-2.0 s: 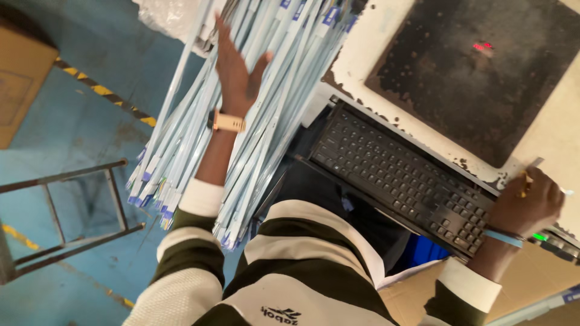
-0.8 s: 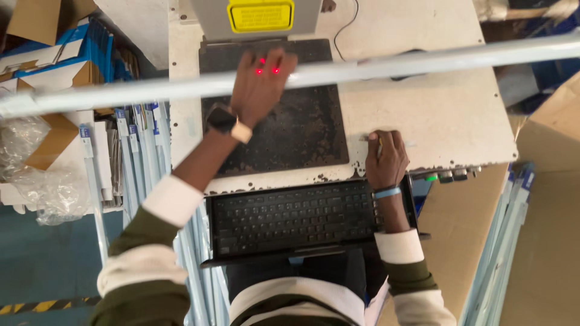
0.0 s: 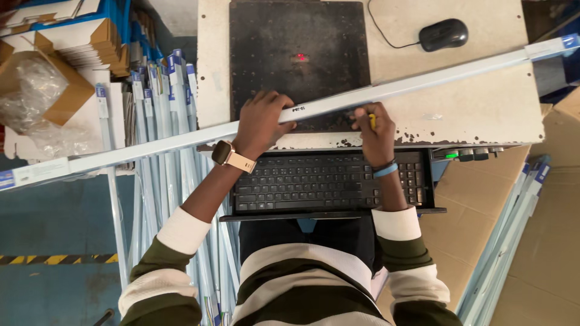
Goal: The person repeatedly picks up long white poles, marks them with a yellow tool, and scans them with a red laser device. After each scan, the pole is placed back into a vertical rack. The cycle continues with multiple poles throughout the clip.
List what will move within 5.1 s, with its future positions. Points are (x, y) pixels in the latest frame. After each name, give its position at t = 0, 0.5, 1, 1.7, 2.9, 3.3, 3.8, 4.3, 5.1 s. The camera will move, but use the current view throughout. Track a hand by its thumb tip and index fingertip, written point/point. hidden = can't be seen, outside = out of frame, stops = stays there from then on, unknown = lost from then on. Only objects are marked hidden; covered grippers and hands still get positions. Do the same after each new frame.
long white wrapped pole: (285, 114) (293, 114) (301, 108) (302, 107) (298, 110) (297, 111) (299, 111) (299, 111) (304, 108)
yellow utility knife: (372, 120) (361, 136) (329, 125) (326, 122) (349, 121) (349, 118) (345, 121) (346, 124) (332, 105)
left hand: (295, 127)/(291, 107) (311, 122)/(311, 104) (310, 116)/(318, 99) (314, 117)/(317, 99) (315, 118)/(317, 99) (315, 118)/(318, 101) (315, 118)/(316, 101) (312, 117)/(317, 101) (317, 115)/(322, 100)
right hand: (358, 109)/(357, 113) (347, 126)/(349, 120) (322, 115)/(328, 114) (317, 112)/(323, 110) (342, 111)/(345, 111) (342, 106)/(346, 104) (339, 110)/(344, 107) (339, 113)/(343, 113) (326, 106)/(326, 105)

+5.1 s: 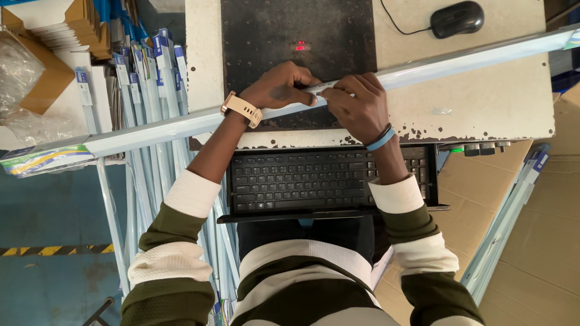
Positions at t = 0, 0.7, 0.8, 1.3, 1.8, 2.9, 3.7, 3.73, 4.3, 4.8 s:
yellow utility knife: (333, 96) (357, 91) (357, 96) (335, 103) (336, 103) (364, 80) (351, 82) (351, 81) (346, 110) (339, 111)
left hand: (317, 105)/(322, 89) (316, 105)/(319, 86) (317, 105)/(318, 87) (319, 106)/(319, 87) (319, 107)/(318, 87) (303, 98)/(307, 95) (318, 95)/(317, 92) (318, 95)/(316, 93) (320, 98)/(316, 94) (322, 101)/(318, 96)
right hand: (327, 97)/(327, 96) (355, 90)/(355, 89) (351, 94)/(350, 93) (333, 103)/(331, 102) (334, 104)/(333, 103) (361, 80)/(364, 78) (352, 85)/(357, 77) (352, 85)/(357, 77) (345, 106)/(343, 99) (336, 105)/(340, 103)

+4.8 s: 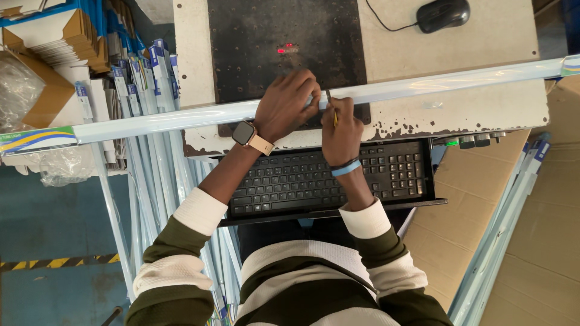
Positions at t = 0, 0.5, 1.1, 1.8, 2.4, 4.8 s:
long white wrapped pole: (304, 101) (303, 100) (308, 98) (275, 128) (98, 207) hidden
yellow utility knife: (333, 110) (343, 93) (339, 90) (410, 104) (476, 117) hidden
left hand: (315, 101)/(311, 97) (315, 97)/(313, 92) (304, 96)/(303, 90) (293, 136)/(283, 109) (123, 208)/(102, 222) unknown
right hand: (329, 105)/(333, 102) (337, 95)/(349, 74) (330, 88)/(340, 75) (506, 165)/(511, 161) (467, 102)/(466, 102) (460, 290)/(461, 292)

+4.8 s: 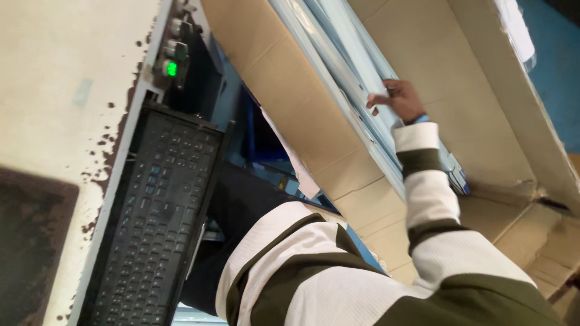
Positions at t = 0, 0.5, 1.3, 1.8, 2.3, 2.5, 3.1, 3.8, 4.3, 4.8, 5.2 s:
long white wrapped pole: (367, 68) (286, 110) outside (71, 218) (60, 195) (66, 198) (69, 202) (68, 207) (68, 213) (66, 206) (65, 203)
yellow utility knife: hidden hidden (123, 161) (90, 154) (93, 176) (91, 186) (93, 192) (104, 155) (97, 154) (99, 148) (57, 185)

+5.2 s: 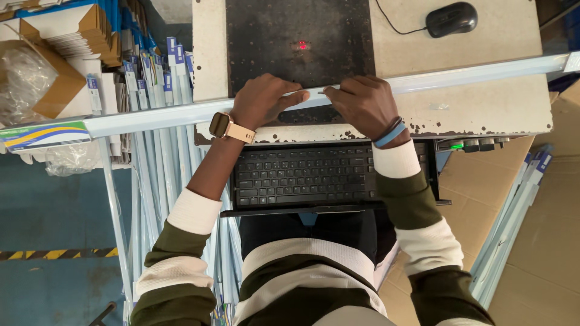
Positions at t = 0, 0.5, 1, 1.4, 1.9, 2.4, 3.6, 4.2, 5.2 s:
yellow utility knife: (333, 94) (331, 94) (356, 90) (358, 93) (333, 101) (351, 100) (358, 66) (357, 67) (351, 67)
left hand: (309, 97)/(299, 94) (309, 98)/(298, 94) (309, 97)/(298, 98) (308, 97)/(296, 100) (309, 97)/(297, 98) (310, 98)/(298, 99) (332, 90)/(328, 86) stops
right hand: (331, 99)/(329, 92) (330, 99)/(329, 93) (354, 90)/(357, 91) (355, 92)/(357, 96) (332, 103)/(333, 104) (349, 100)/(356, 104) (359, 64)/(363, 68) (358, 65)/(363, 70) (351, 65)/(358, 73)

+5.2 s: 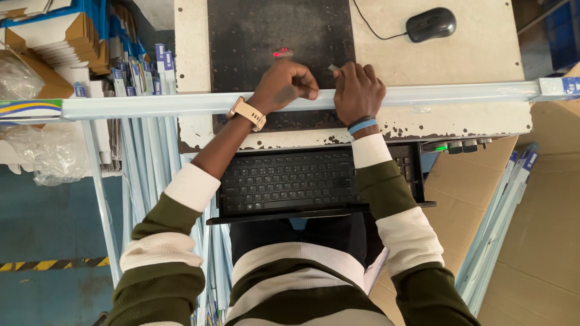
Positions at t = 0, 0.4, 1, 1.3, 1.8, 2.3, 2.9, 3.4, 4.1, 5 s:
long white wrapped pole: (297, 100) (297, 99) (299, 99) (298, 100) (299, 101) (298, 100) (299, 100) (297, 104) (291, 53) (285, 53)
yellow utility knife: (337, 72) (337, 71) (311, 116) (306, 113) (304, 107) (308, 113) (317, 108) (369, 71) (330, 41) (366, 185)
left hand: (316, 96)/(314, 92) (316, 95)/(314, 92) (315, 82)/(315, 80) (317, 85)/(316, 83) (322, 86)/(320, 85) (322, 88)/(320, 86) (323, 84)/(321, 82) (304, 76)/(298, 50) (288, 68)/(278, 44) (294, 65)/(278, 44)
right hand: (337, 69)/(344, 77) (337, 68)/(344, 77) (313, 119)/(312, 110) (302, 112)/(309, 105) (303, 114)/(304, 109) (298, 109)/(303, 109) (305, 105)/(310, 104) (371, 72)/(372, 74) (304, 61)/(331, 47) (351, 176)/(364, 175)

